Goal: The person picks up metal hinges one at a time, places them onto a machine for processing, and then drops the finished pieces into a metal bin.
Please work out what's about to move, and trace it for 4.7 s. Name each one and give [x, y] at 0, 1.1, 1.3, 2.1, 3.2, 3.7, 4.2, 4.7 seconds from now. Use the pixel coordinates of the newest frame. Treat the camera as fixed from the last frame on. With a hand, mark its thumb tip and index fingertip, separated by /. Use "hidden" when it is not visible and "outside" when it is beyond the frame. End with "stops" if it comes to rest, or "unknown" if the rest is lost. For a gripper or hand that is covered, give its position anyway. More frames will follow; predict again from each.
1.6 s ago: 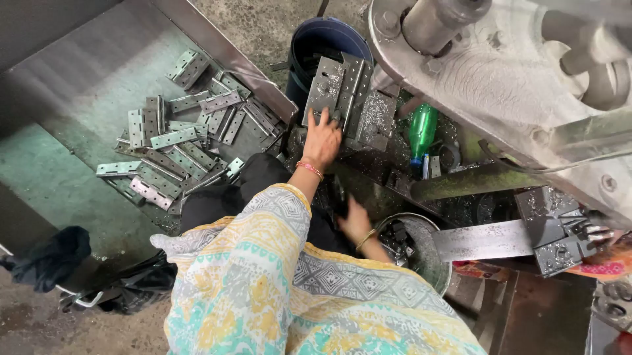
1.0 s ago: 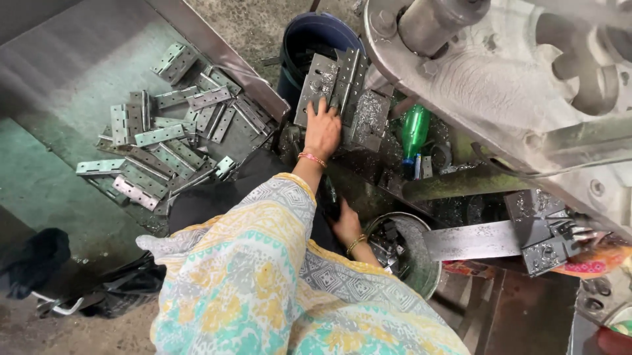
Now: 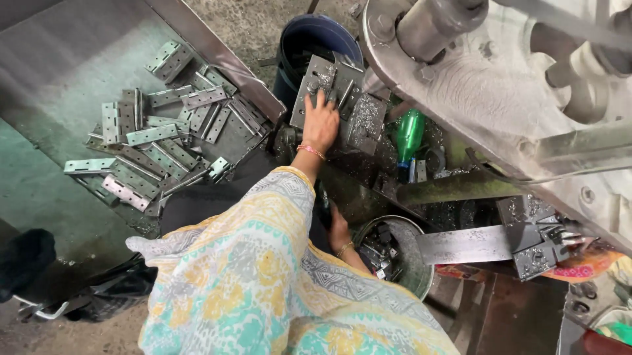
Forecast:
black-grip lever handle: [324, 204] [327, 191] [329, 186] [326, 188] [332, 180] [333, 193] [331, 191] [328, 186]
perforated steel hinge: [345, 96] [343, 103] [338, 117] [337, 115] [340, 117] [341, 112] [337, 107] [336, 104]
left hand: [335, 115]/[331, 114] [331, 129]/[327, 124] [325, 147]/[321, 142] [325, 146]/[324, 136] [326, 125]/[328, 109] [329, 137]/[327, 134] [330, 132]/[326, 129] [330, 127]/[325, 125]
right hand: [326, 218]/[333, 200] [327, 209]/[339, 185] [327, 205]/[340, 180] [324, 206]/[339, 183] [339, 146]/[336, 133] [331, 212]/[347, 185] [329, 211]/[344, 187] [328, 207]/[342, 181]

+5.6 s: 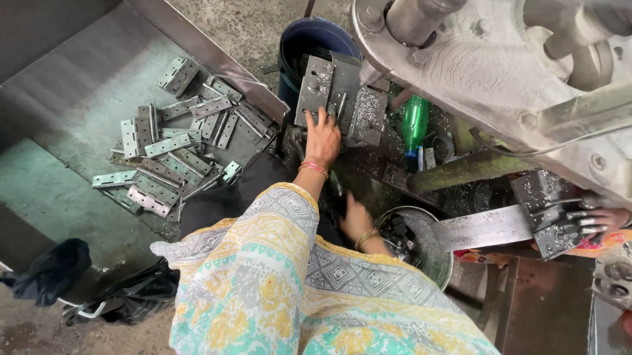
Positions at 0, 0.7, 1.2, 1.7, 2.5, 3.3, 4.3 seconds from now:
perforated steel hinge: [341, 106] [338, 105] [343, 98] [344, 99] [347, 86] stops
left hand: [336, 134]/[331, 129] [336, 133]/[330, 127] [338, 127]/[335, 122] [336, 125]/[334, 122] [339, 117]/[335, 109] [237, 115]/[233, 106] [261, 136]/[246, 114]
right hand: [337, 217]/[348, 191] [339, 214]/[345, 189] [342, 213]/[351, 185] [344, 217]/[351, 190] [339, 221]/[342, 196] [342, 204]/[349, 179] [338, 209]/[349, 182]

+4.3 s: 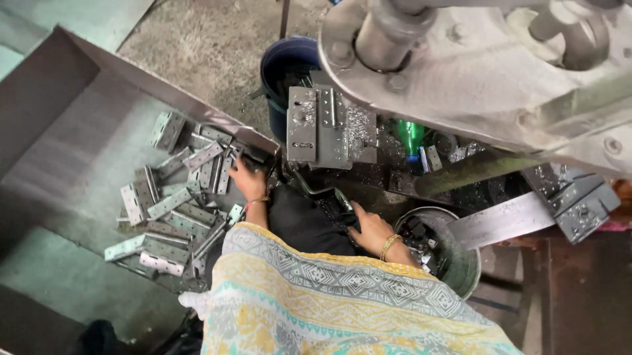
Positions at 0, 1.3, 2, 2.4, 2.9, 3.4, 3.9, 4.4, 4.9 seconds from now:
handful of steel hinges: [251, 161] [231, 160] [212, 172] [208, 170] [212, 167] [207, 172] [296, 125] [328, 138] [324, 138]
left hand: [259, 170]/[240, 153] [235, 173]/[219, 160] [215, 178]/[200, 172] [211, 168]/[195, 168] [224, 177]/[205, 170] [218, 177]/[195, 170] [294, 143]/[285, 117] [330, 165]/[333, 147] [332, 172]/[331, 159]

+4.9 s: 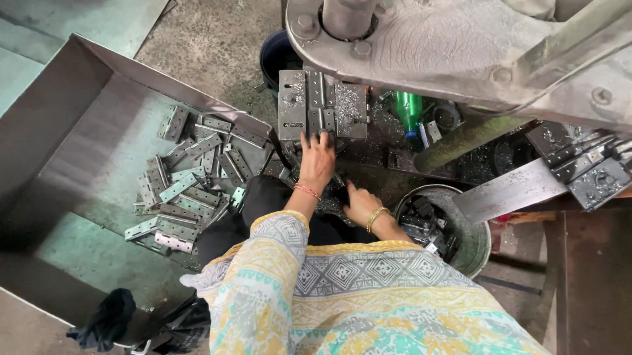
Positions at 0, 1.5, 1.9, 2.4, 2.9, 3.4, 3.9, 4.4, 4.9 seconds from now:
black-grip lever handle: [341, 188] [342, 202] [339, 198] [339, 201] [336, 206] [340, 188] stops
perforated steel hinge: [320, 88] [320, 73] hidden hidden hidden hidden hidden hidden hidden
handful of steel hinges: [320, 121] [324, 104] [321, 101] [321, 99] [319, 91] [324, 121] [322, 134] [340, 126] [323, 123]
left hand: [330, 154]/[328, 141] [320, 130]/[319, 127] [316, 128]/[316, 123] [316, 133]/[312, 124] [313, 126]/[311, 115] [325, 152]/[319, 152] [320, 153]/[321, 138] [317, 134]/[314, 121] [323, 149]/[319, 144]
right hand: [347, 208]/[350, 178] [349, 224]/[352, 195] [348, 218]/[351, 187] [350, 220]/[351, 189] [348, 227]/[346, 200] [348, 206]/[352, 178] [348, 198]/[357, 180] [365, 140]/[372, 130] [342, 172]/[340, 157]

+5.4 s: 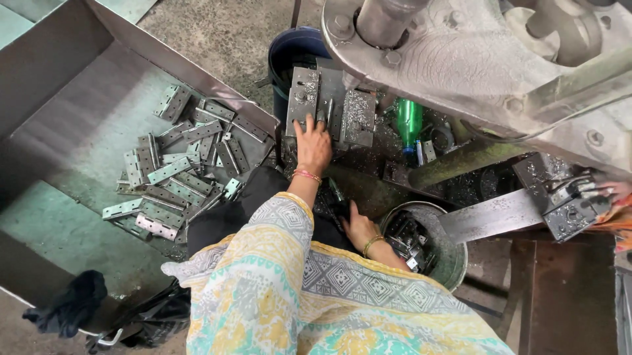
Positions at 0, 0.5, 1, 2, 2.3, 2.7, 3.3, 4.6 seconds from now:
black-grip lever handle: [341, 201] [337, 207] [336, 208] [337, 204] [331, 210] [347, 194] [336, 201] [345, 198]
handful of steel hinges: [329, 112] [327, 110] [328, 106] [330, 101] [318, 99] [326, 100] stops
handful of steel hinges: hidden hidden hidden hidden hidden hidden [219, 157] [235, 134]
left hand: [326, 139]/[323, 136] [324, 139]/[321, 134] [325, 133]/[322, 128] [324, 132]/[322, 124] [315, 126]/[312, 120] [316, 112]/[316, 96] [231, 169]/[218, 156] [232, 146]/[210, 122]

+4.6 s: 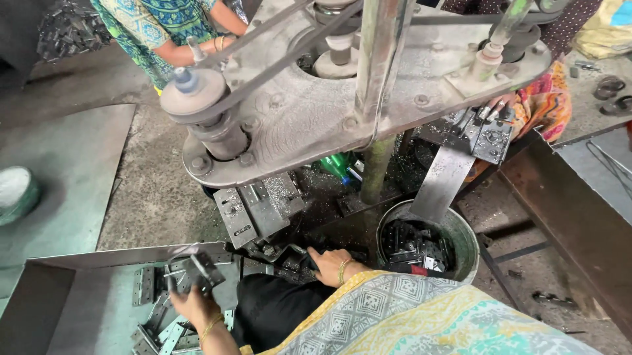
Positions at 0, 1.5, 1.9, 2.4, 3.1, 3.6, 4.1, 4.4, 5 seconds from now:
black-grip lever handle: [306, 258] [304, 257] [304, 259] [317, 266] [312, 265] [314, 265] [310, 271] [306, 264] [306, 265]
handful of steel hinges: [196, 271] [259, 213] [258, 212] [256, 204] [254, 203] [250, 197] [252, 194] [251, 194] [250, 205]
left hand: [198, 283]/[171, 277] [269, 231]/[267, 230] [269, 229]/[265, 226] [267, 227]/[264, 222] [263, 222]/[261, 217] [264, 225]/[258, 216] [260, 219]/[254, 212] [259, 217]/[253, 209] [259, 224]/[254, 211]
right hand: [315, 274]/[312, 245] [319, 274]/[311, 243] [320, 276]/[311, 245] [337, 281]/[323, 255] [330, 281]/[318, 253] [333, 284]/[321, 258] [326, 282]/[315, 252] stops

